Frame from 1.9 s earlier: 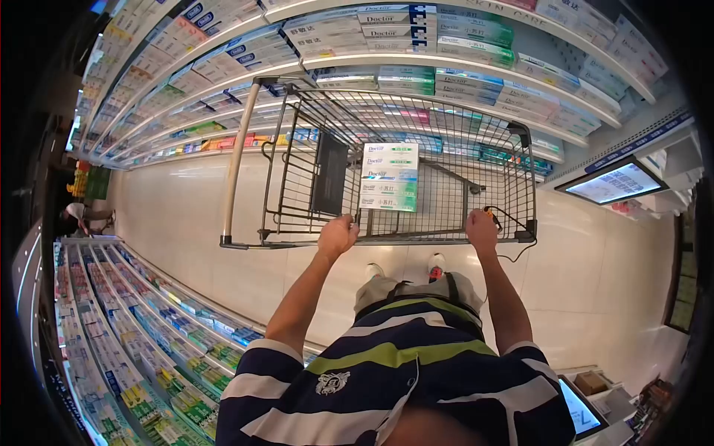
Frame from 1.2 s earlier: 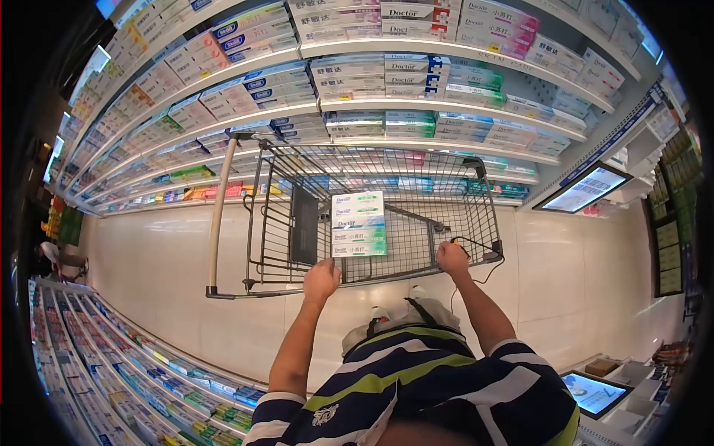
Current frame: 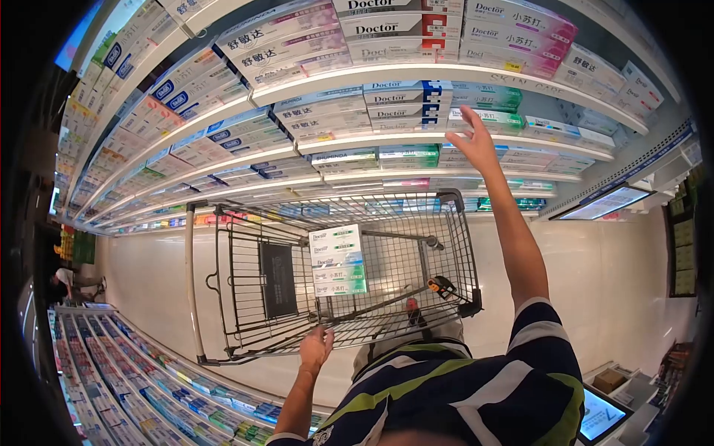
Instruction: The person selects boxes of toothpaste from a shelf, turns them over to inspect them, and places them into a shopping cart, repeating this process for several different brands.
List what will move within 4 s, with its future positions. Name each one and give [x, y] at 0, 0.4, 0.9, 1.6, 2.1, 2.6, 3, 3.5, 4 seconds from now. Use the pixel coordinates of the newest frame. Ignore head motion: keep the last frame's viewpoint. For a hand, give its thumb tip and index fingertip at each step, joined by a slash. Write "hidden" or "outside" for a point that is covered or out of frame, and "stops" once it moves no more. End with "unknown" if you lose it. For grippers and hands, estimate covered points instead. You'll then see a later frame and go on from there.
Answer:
silver and blue Doctor toothpaste box: [406, 86] [406, 85] [416, 96] [352, 271] [311, 291] [305, 296] [306, 309] [302, 314] [304, 320]
left hand: [330, 332]/[325, 332] [336, 329]/[331, 329] [334, 329]/[329, 328] [294, 284]/[311, 277] [282, 286]/[295, 281] [272, 289]/[289, 284] [281, 297]/[286, 290] [280, 308]/[287, 294] [285, 308]/[284, 288]
right hand: [447, 133]/[462, 107] [434, 101]/[446, 84] [453, 106]/[463, 94] [401, 267]/[398, 260] [368, 278]/[365, 270] [359, 287]/[360, 278] [361, 292]/[362, 284] [354, 306]/[360, 290] [353, 310]/[356, 289]

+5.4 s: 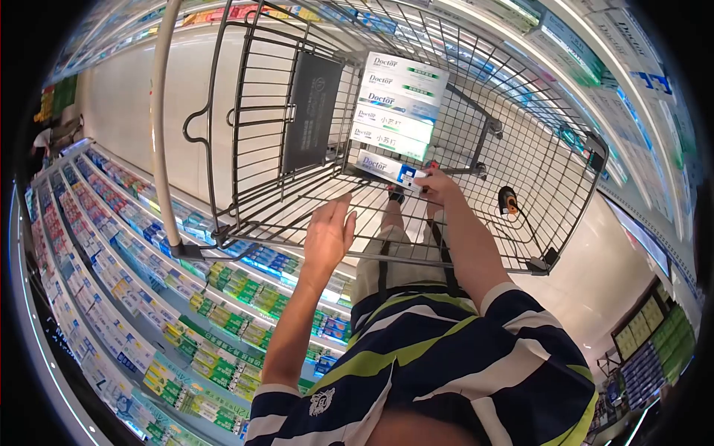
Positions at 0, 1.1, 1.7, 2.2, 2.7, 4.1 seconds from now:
wire shopping cart: [390, 139] [406, 139] [407, 133] stops
silver and blue Doctor toothpaste box: [636, 50] [636, 50] hidden [604, 146] [489, 216] [429, 259]
left hand: [355, 214]/[350, 197] [355, 221]/[353, 213] [356, 222]/[353, 218] [432, 208]/[426, 161] [418, 200]/[437, 175] [352, 215]/[372, 191]
right hand: [413, 180]/[420, 174] [504, 137]/[506, 123] unknown

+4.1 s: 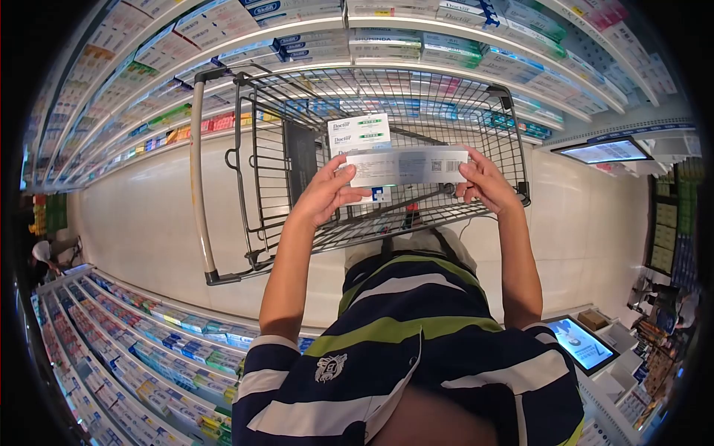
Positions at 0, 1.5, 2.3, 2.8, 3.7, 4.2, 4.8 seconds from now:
wire shopping cart: [368, 162] [368, 162] [358, 171] [356, 167] [368, 156] [369, 152] [367, 147]
silver and blue Doctor toothpaste box: [406, 167] [374, 176] [360, 207] [360, 197] [367, 202] stops
left hand: [350, 162]/[358, 160] [337, 176]/[340, 178] [331, 206]/[325, 196] [331, 208]/[329, 202] [351, 221]/[348, 214] [352, 220]/[347, 215] [366, 242]/[353, 236]
right hand: [463, 165]/[452, 153] [411, 190]/[402, 150] [382, 214]/[377, 204] [387, 210]/[387, 203] [464, 188]/[464, 186] stops

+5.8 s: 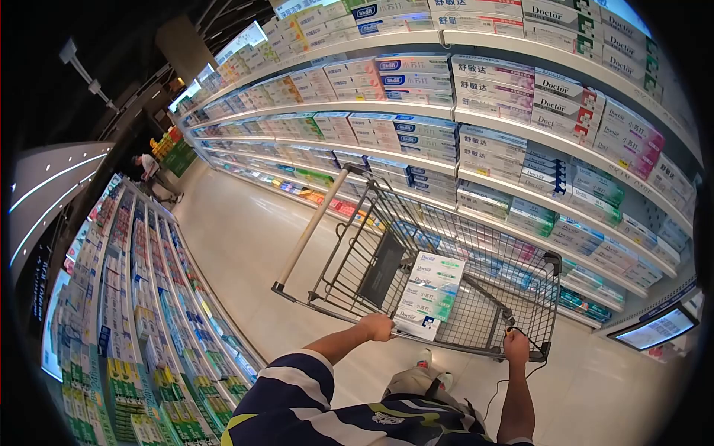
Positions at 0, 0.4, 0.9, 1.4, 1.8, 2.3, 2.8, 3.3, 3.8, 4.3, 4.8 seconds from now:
left hand: [394, 339]/[387, 330] [393, 338]/[387, 330] [392, 337]/[387, 330] [392, 336]/[386, 330] [393, 337]/[387, 328] [389, 335]/[384, 326] [388, 332]/[383, 325] [389, 329]/[386, 323] [385, 323]/[383, 316] [388, 321]/[384, 315] [385, 320]/[388, 312]
right hand: [509, 337]/[511, 338] [509, 337]/[511, 337] [511, 337]/[512, 338] [510, 336]/[511, 338] [509, 338]/[511, 339] [505, 336]/[507, 337] [504, 332]/[505, 334] [506, 331]/[507, 333] [499, 329]/[500, 330] [498, 324]/[499, 325] [501, 305]/[505, 297]

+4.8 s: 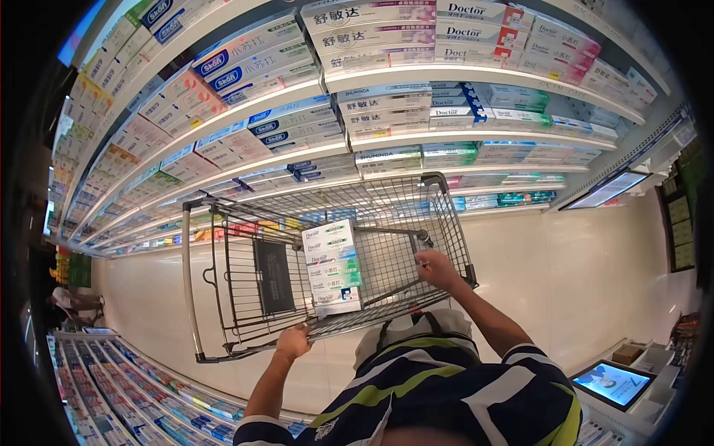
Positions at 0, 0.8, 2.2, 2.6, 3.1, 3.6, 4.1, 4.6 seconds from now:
white Shuminda toothpaste box: [384, 98] [386, 97] [340, 285] [334, 299] [340, 306] [341, 318] [354, 305] [377, 260]
left hand: [312, 340]/[310, 330] [343, 338]/[337, 322] [287, 285]/[306, 279] [273, 292]/[299, 289] [293, 303]/[305, 294] [290, 305]/[306, 303] [319, 305]/[322, 292] [347, 284]/[331, 271]
right hand: [417, 269]/[417, 257] [419, 101]/[426, 85] [396, 266]/[393, 260] [392, 292]/[396, 274] [395, 297]/[397, 283] [396, 305]/[393, 297] [394, 300]/[395, 277] [386, 274]/[380, 253]

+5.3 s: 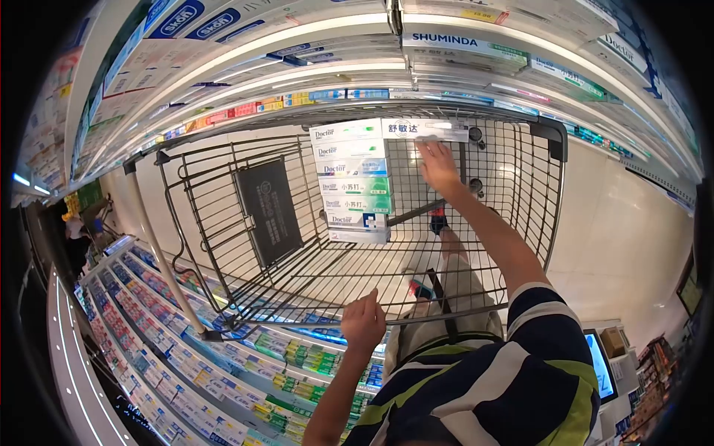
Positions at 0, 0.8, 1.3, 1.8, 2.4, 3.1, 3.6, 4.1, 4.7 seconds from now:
wire shopping cart: [363, 217] [353, 204] [354, 198] stops
white Shuminda toothpaste box: outside outside outside [527, 143] [344, 378] [344, 373] [379, 370] [419, 368] [426, 359]
left hand: [378, 304]/[376, 290] [377, 307]/[376, 297] [378, 311]/[375, 307] [375, 320]/[365, 299] [289, 385]/[287, 357] [288, 387]/[300, 359] [299, 378]/[327, 365] [329, 377]/[362, 363] [360, 388]/[370, 361]
right hand: [424, 159]/[416, 144] [437, 175]/[434, 149] outside [558, 217]/[584, 155] [382, 423]/[388, 399] [379, 417]/[420, 386] [440, 412]/[452, 377] [487, 394]/[481, 372] [485, 389]/[486, 355]

